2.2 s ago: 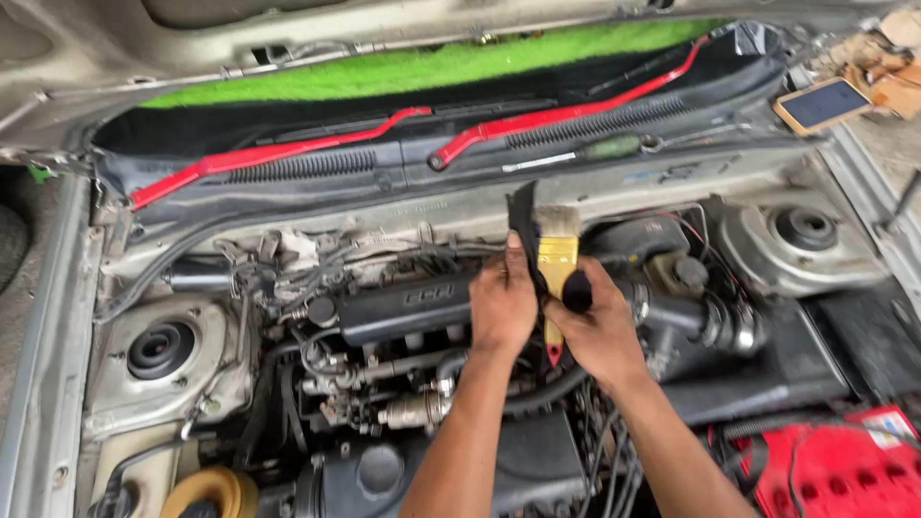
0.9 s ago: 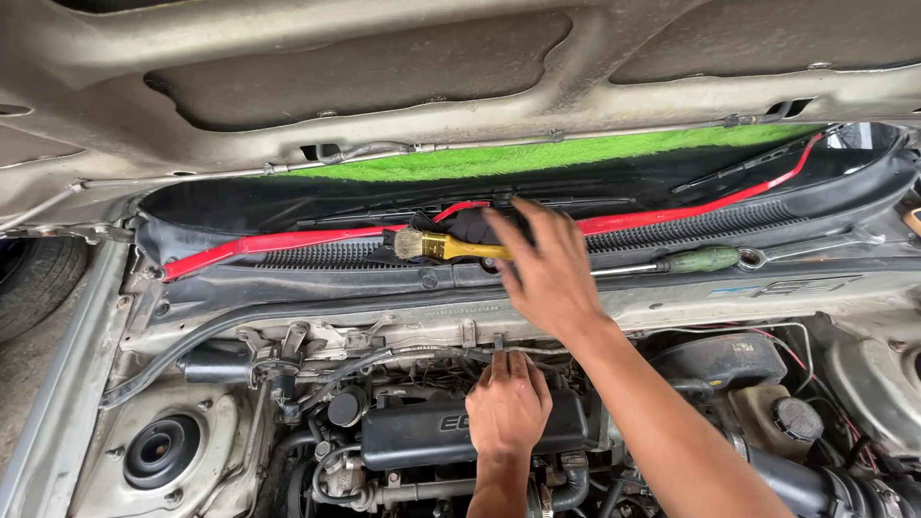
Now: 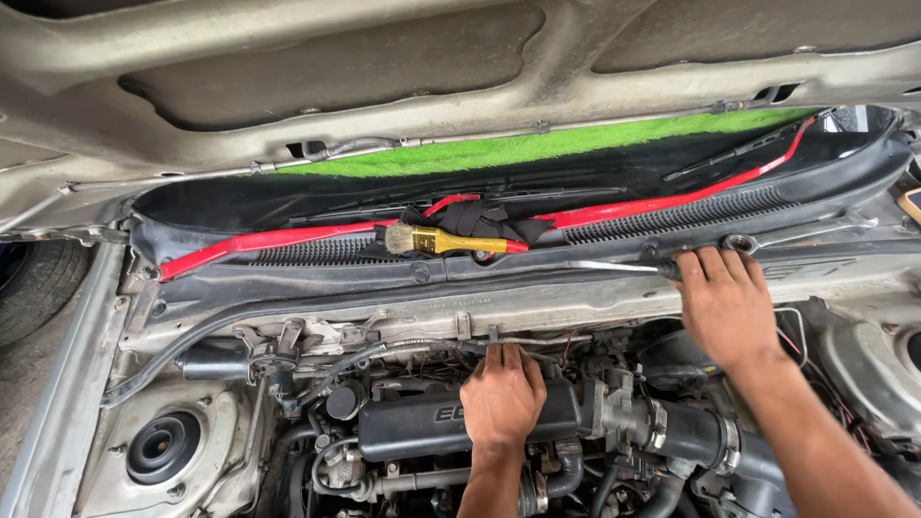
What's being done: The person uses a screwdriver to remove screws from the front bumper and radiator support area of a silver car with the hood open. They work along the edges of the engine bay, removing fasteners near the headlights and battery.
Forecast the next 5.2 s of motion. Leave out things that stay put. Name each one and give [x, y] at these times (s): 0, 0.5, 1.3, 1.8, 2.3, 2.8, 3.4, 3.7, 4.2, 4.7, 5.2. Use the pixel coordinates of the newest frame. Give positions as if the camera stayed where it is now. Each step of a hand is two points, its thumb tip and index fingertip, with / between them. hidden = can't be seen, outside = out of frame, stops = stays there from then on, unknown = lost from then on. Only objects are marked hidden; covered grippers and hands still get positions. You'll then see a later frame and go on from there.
green-handled flathead screwdriver: [662, 269] [535, 339] [541, 411] outside outside outside outside hidden hidden outside outside
left hand: [525, 355]/[512, 350] [520, 361]/[505, 360] [483, 425]/[474, 390] outside outside outside outside unknown
right hand: [679, 282]/[687, 261] [538, 375]/[548, 348] [542, 441]/[539, 430] outside outside outside outside unknown

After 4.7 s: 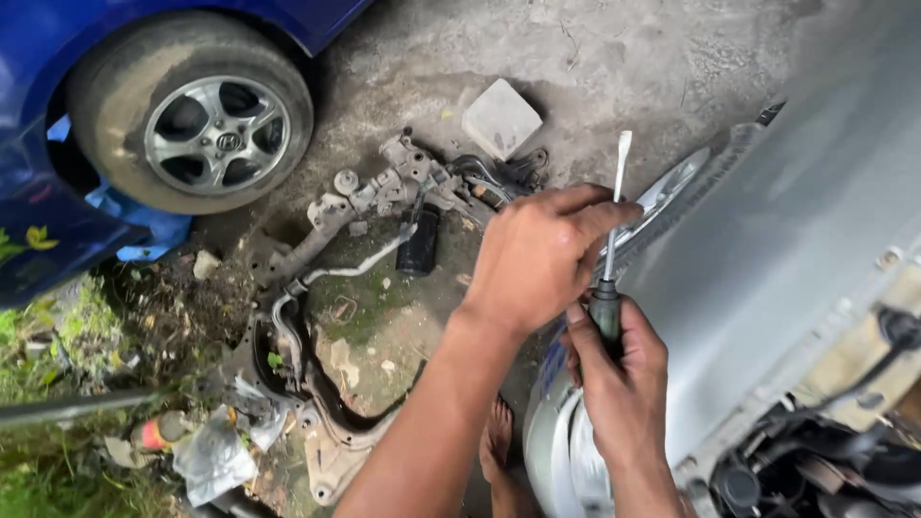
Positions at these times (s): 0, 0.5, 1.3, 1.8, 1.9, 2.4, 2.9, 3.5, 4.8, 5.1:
green-handled flathead screwdriver: [609, 273] [678, 136] outside outside outside outside outside outside outside outside
left hand: [564, 237]/[641, 214] [650, 108]/[707, 74] outside outside outside outside outside outside outside outside
right hand: [572, 306]/[579, 330] [644, 162]/[643, 165] outside outside outside outside outside outside outside outside

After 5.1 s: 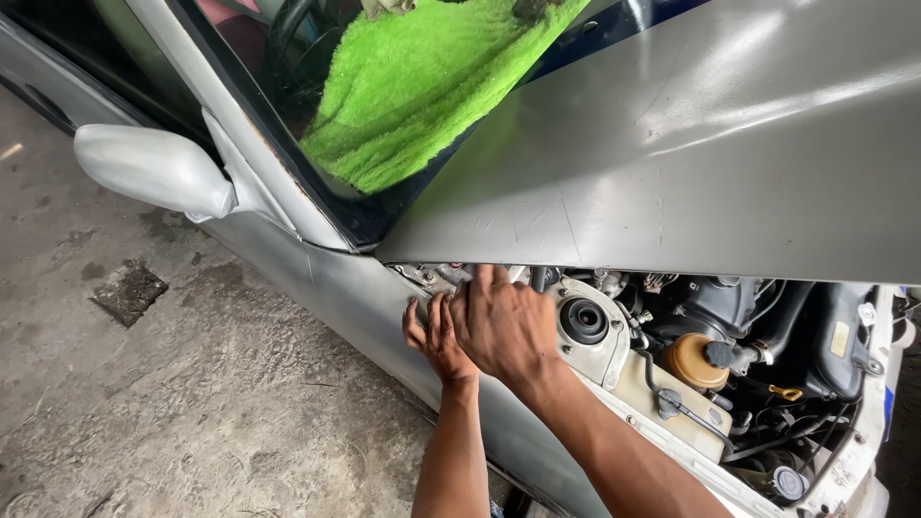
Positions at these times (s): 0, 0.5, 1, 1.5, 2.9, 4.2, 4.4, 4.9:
right hand: [459, 306]/[483, 286] [477, 301]/[494, 289] [475, 290]/[502, 283] [467, 317]/[480, 290] [447, 304]/[479, 295] [470, 303]/[488, 281] [485, 310]/[495, 273] [467, 319]/[481, 289]

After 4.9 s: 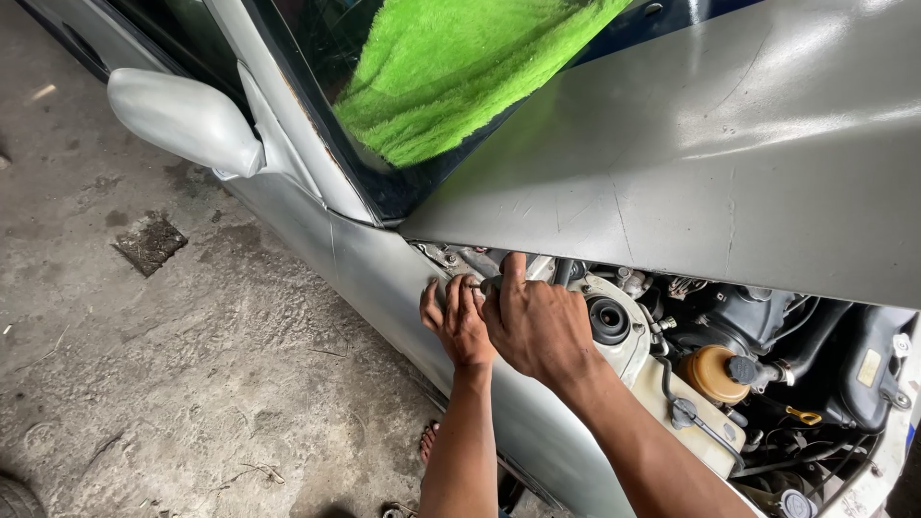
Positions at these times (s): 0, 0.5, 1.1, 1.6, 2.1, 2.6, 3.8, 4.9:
right hand: [494, 308]/[512, 279] [502, 299]/[514, 263] [502, 293]/[515, 278] [489, 298]/[507, 277] [487, 300]/[507, 261] [503, 286]/[516, 276] [507, 301]/[522, 256] [510, 294]/[521, 263]

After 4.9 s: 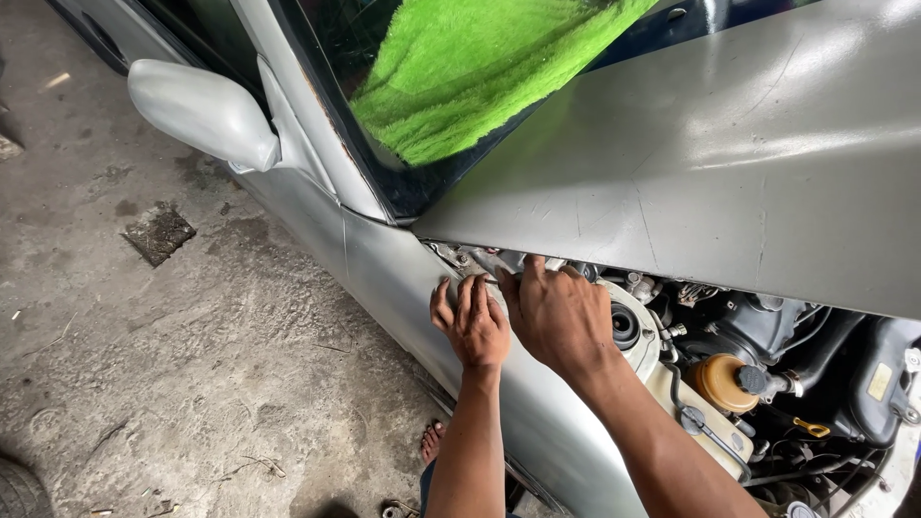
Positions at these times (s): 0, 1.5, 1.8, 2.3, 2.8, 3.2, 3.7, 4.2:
green-handled flathead screwdriver: [501, 283] [583, 349] [725, 467] [777, 498] [793, 484] [795, 485] [780, 492] [787, 496]
left hand: [482, 290]/[487, 280] [508, 310]/[512, 296] [661, 441]/[668, 411] [686, 456]/[684, 435] [691, 450]/[691, 435] [694, 455]/[696, 435] stops
right hand: [527, 297]/[538, 266] [617, 352]/[620, 360] [783, 469]/[772, 476] [799, 495]/[806, 499] [816, 459]/[812, 457] [796, 457]/[824, 464] [799, 497]/[809, 489] [811, 503]/[822, 490]

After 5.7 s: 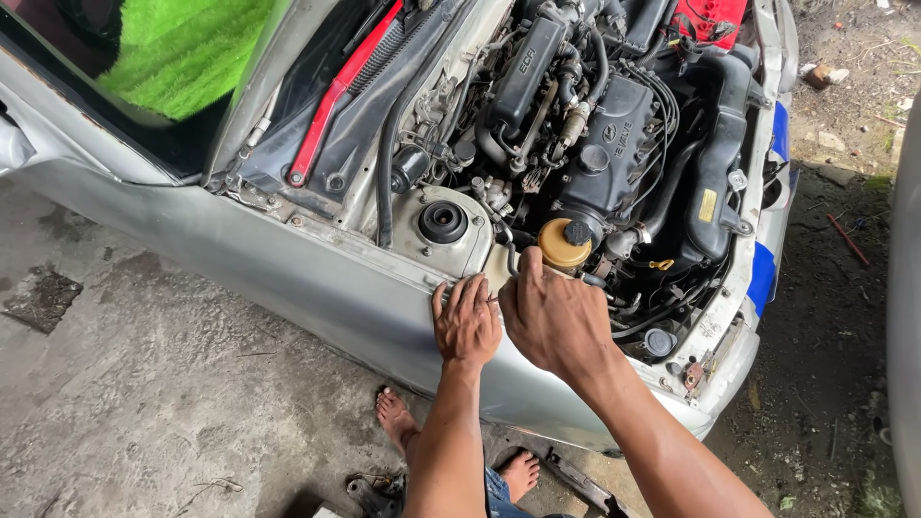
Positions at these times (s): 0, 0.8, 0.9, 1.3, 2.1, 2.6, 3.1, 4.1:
right hand: [515, 285]/[527, 276] [512, 293]/[528, 281] [521, 297]/[536, 285] [518, 277]/[536, 282] [511, 274]/[541, 279] [506, 284]/[527, 288] [507, 275]/[528, 266] [519, 268]/[553, 289]

